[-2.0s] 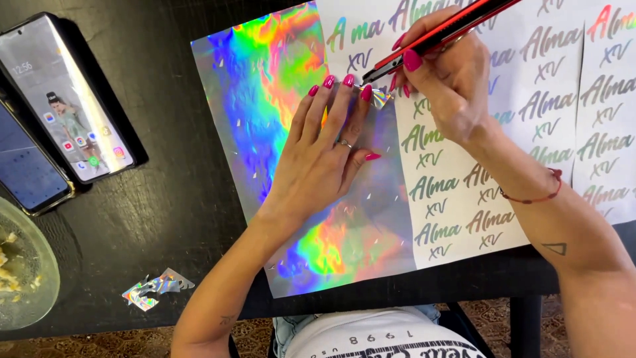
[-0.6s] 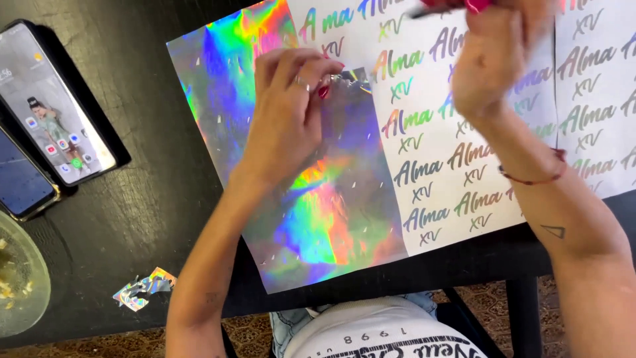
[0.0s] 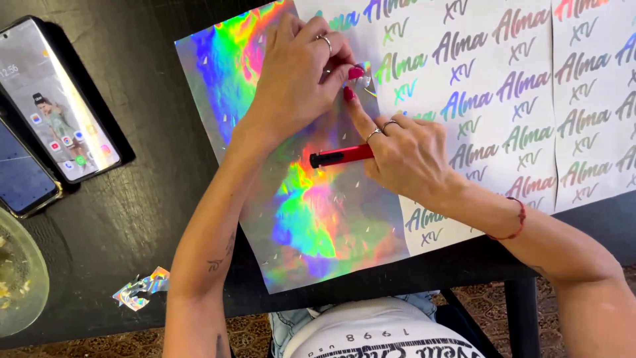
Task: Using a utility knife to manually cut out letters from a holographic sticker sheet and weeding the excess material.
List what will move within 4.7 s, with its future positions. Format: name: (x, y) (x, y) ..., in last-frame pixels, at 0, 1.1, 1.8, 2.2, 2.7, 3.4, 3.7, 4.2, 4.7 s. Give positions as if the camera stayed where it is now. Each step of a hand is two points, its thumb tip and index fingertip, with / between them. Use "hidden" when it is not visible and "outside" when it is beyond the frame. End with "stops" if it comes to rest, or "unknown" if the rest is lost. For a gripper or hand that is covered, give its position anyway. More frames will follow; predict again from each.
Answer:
red utility knife: (370, 151) (448, 12) (416, 25) (415, 26) (406, 30) (384, 42) (365, 42) stops
holographic sticker sheet with lettering: (422, 121) (421, 119) (415, 113) (416, 114) (422, 124) (419, 124) (414, 112) stops
left hand: (353, 66)/(347, 67) (334, 110)/(345, 90) (338, 103)/(344, 86) (339, 104)/(345, 87) (309, 113)/(346, 101) (312, 127)/(344, 113) (313, 117)/(326, 107) (347, 115)/(336, 111) (338, 123)/(335, 116)
right hand: (386, 140)/(348, 96) outside/(412, 1) (371, 44)/(391, 31) (370, 46)/(390, 33) (373, 42)/(388, 36) (342, 72)/(394, 60) (329, 76)/(379, 64) (337, 71)/(382, 62) (339, 70)/(383, 62)

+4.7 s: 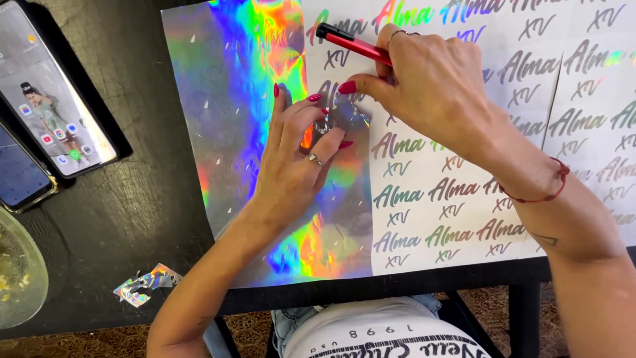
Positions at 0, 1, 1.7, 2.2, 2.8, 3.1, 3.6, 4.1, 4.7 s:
red utility knife: (381, 56) (369, 56) (371, 57) (367, 57) (371, 67) (380, 48) (368, 62) (355, 82) (354, 75)
left hand: (340, 136)/(338, 131) (339, 136)/(340, 134) (335, 133)/(340, 135) (337, 133)/(342, 118) (336, 135)/(341, 129) (340, 136)/(341, 127) (338, 137)/(342, 123) (350, 139)/(344, 130) (346, 142)/(348, 131)
right hand: (351, 78)/(398, 77) (340, 82)/(383, 75) (344, 76)/(387, 73) (339, 88)/(383, 76) (351, 96)/(356, 97) (348, 75)/(366, 74) (340, 89)/(379, 79) (340, 84)/(370, 84) (342, 81)/(365, 80)

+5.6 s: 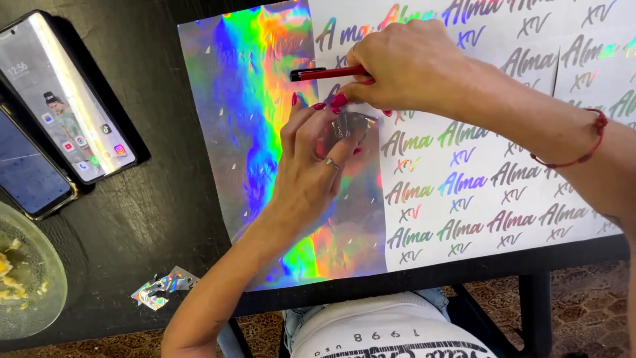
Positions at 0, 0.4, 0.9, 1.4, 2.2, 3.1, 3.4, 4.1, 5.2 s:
red utility knife: (356, 71) (353, 75) (361, 68) (361, 71) (397, 50) (430, 57) (427, 54) (428, 56) (425, 59)
left hand: (347, 137)/(359, 126) (359, 151)/(354, 146) (323, 154)/(352, 149) (312, 155)/(354, 147) (305, 160)/(361, 133) (323, 145)/(354, 128) (329, 143)/(355, 124) stops
right hand: (345, 89)/(383, 85) (343, 88)/(372, 88) (358, 91)/(384, 89) (361, 101)/(388, 89) (359, 68)/(377, 74) (370, 65)/(383, 59) (368, 63)/(384, 63) (369, 64)/(385, 64) (363, 68)/(380, 68)

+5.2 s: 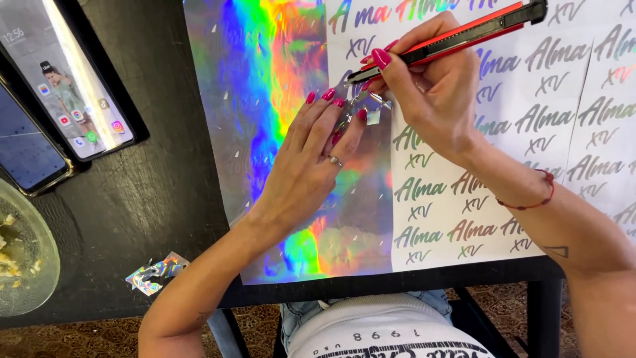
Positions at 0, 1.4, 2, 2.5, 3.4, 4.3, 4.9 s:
red utility knife: (447, 43) (458, 55) (384, 190) (380, 188) (383, 188) (380, 190) (385, 193)
holographic sticker sheet with lettering: (437, 121) (443, 139) (444, 146) (444, 143) (448, 144) (452, 145) (456, 146)
left hand: (339, 134)/(361, 116) (325, 138)/(360, 117) (338, 124)/(376, 94) (356, 129)/(382, 95) (358, 129)/(389, 101) (346, 116)/(389, 91) (345, 116)/(390, 90)
right hand: (378, 52)/(396, 52) (507, 11)/(465, 26) (402, 171)/(366, 132) (403, 170)/(377, 154) (408, 177)/(388, 174) (406, 175)/(392, 184) (403, 167)/(382, 155)

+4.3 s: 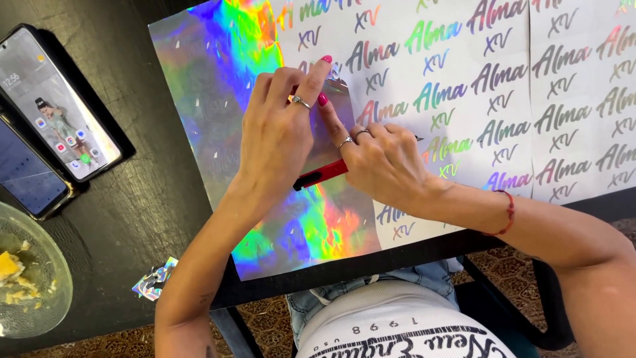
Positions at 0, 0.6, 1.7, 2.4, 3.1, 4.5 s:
red utility knife: (350, 164) (350, 164) (352, 166) (359, 160) (358, 162) outside
holographic sticker sheet with lettering: (401, 106) (403, 105) (405, 105) (406, 107) (407, 107) (386, 97)
left hand: (296, 95)/(324, 62) (295, 95)/(324, 60) (304, 106)/(332, 71) (296, 98)/(332, 63) (314, 107)/(332, 85) (314, 123)/(336, 104)
right hand: (372, 146)/(361, 157) (364, 137)/(340, 127) (357, 141)/(361, 163) (378, 145)/(343, 112) (370, 143)/(368, 169) (319, 19)/(319, 6)

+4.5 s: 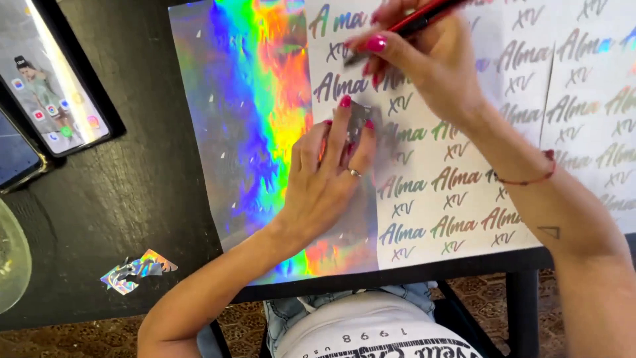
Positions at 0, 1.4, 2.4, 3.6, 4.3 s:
red utility knife: (415, 22) (403, 22) (380, 56) (361, 63) (363, 71)
left hand: (339, 140)/(367, 126) (340, 140)/(356, 133) (344, 161)/(353, 147) (340, 166)/(346, 160) (348, 163)/(343, 167)
right hand: (373, 39)/(372, 24) (370, 49)/(384, 31) (350, 103)/(380, 74) (326, 101)/(365, 68) (335, 102)/(369, 81)

